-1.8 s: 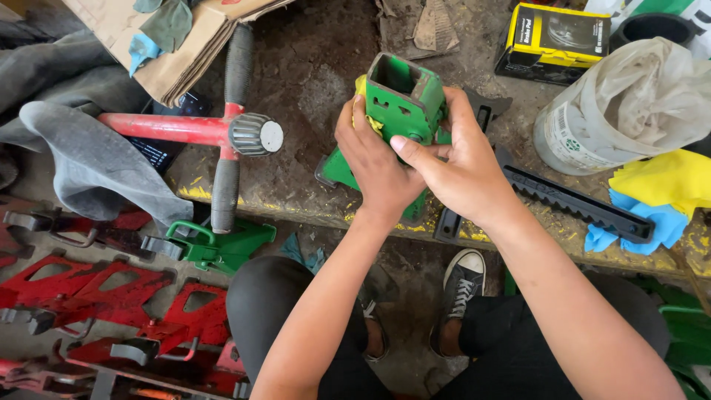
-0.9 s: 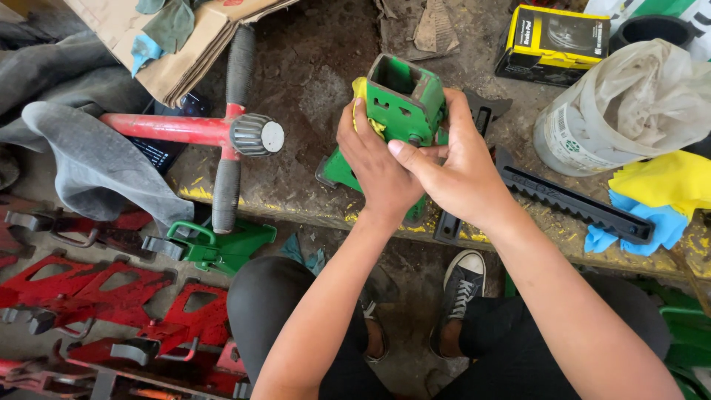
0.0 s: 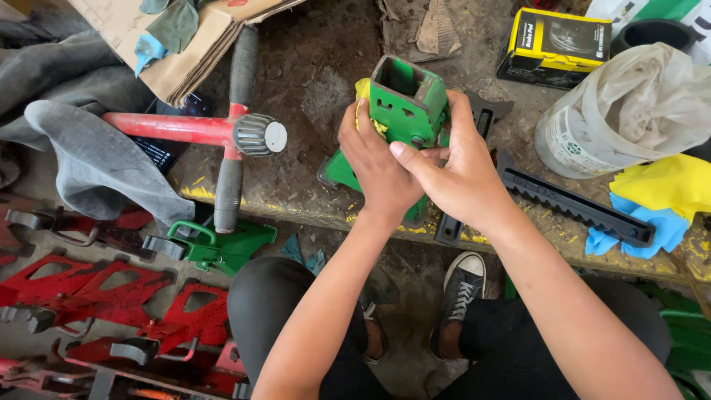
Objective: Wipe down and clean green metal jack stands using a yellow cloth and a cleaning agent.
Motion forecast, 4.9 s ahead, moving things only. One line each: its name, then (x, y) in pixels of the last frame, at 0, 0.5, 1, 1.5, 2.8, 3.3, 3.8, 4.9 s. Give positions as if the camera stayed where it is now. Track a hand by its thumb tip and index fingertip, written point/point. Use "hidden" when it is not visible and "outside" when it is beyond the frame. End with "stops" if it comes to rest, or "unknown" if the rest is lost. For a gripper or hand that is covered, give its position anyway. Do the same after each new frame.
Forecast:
crumpled yellow cloth: (364, 96) (365, 95) (364, 95) (364, 94) (373, 113) stops
left hand: (442, 141)/(361, 100) (437, 141)/(361, 100) (437, 141)/(360, 100) (435, 141)/(361, 101) (431, 139)/(375, 88) (432, 141)/(375, 84) (435, 141)/(377, 83) (427, 140)/(379, 84)

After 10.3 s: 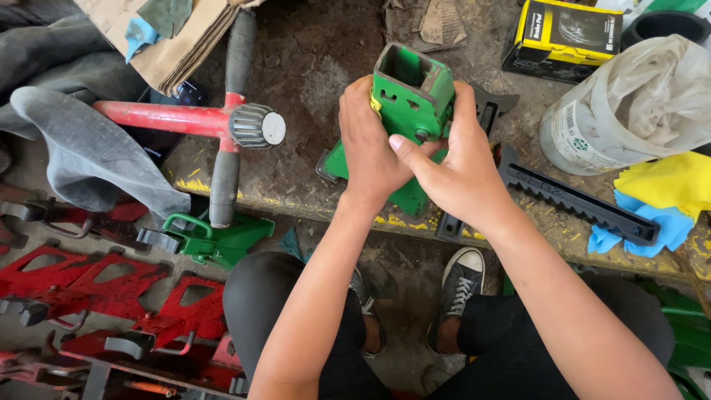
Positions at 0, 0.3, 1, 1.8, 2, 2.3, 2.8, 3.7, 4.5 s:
left hand: (443, 133)/(381, 74) (444, 132)/(380, 75) (442, 134)/(377, 76) (443, 133)/(380, 77) (430, 136)/(388, 78) (445, 131)/(368, 82) (445, 131)/(370, 74) (437, 136)/(388, 58) (433, 136)/(382, 74)

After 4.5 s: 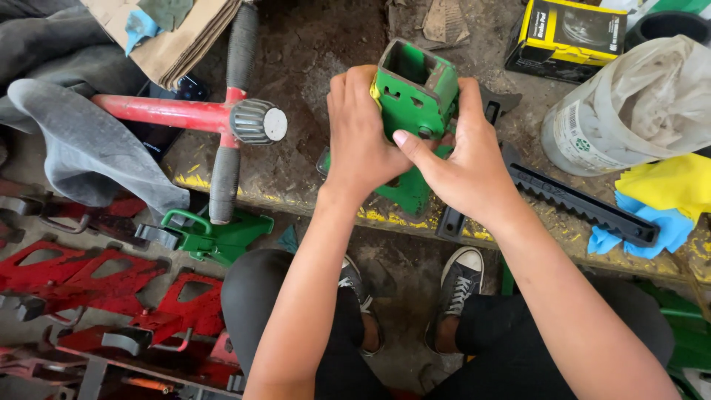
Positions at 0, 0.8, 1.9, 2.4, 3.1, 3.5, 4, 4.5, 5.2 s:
crumpled yellow cloth: (374, 91) (371, 85) (355, 87) (421, 87) (429, 136) (408, 135) (404, 158) (455, 83) (449, 93)
left hand: (436, 134)/(385, 70) (439, 135)/(366, 75) (424, 139)/(375, 84) (451, 123)/(412, 74) (445, 123)/(428, 68) (430, 117)/(412, 88) (438, 133)/(416, 100) (444, 124)/(416, 80) (437, 122)/(417, 80)
right hand: (400, 137)/(435, 94) (401, 137)/(436, 95) (400, 139)/(434, 94) (413, 137)/(461, 53) (440, 118)/(435, 103) (414, 138)/(421, 109) (397, 187)/(410, 141) (448, 109)/(474, 69) (443, 108)/(453, 72)

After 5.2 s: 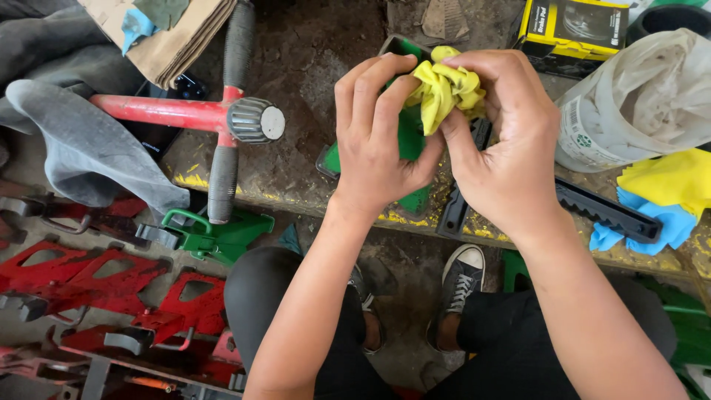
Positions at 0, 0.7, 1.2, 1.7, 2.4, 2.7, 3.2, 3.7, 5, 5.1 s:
left hand: (435, 119)/(414, 76) (450, 122)/(415, 72) (446, 121)/(415, 74) (451, 126)/(416, 73) (447, 124)/(419, 73) (451, 124)/(417, 71) (450, 122)/(418, 72) (448, 121)/(418, 71) (453, 122)/(417, 72) (454, 123)/(417, 71)
right hand: (440, 103)/(450, 67) (426, 122)/(448, 73) (428, 111)/(454, 61) (433, 111)/(450, 62) (424, 117)/(452, 71) (421, 119)/(450, 74) stops

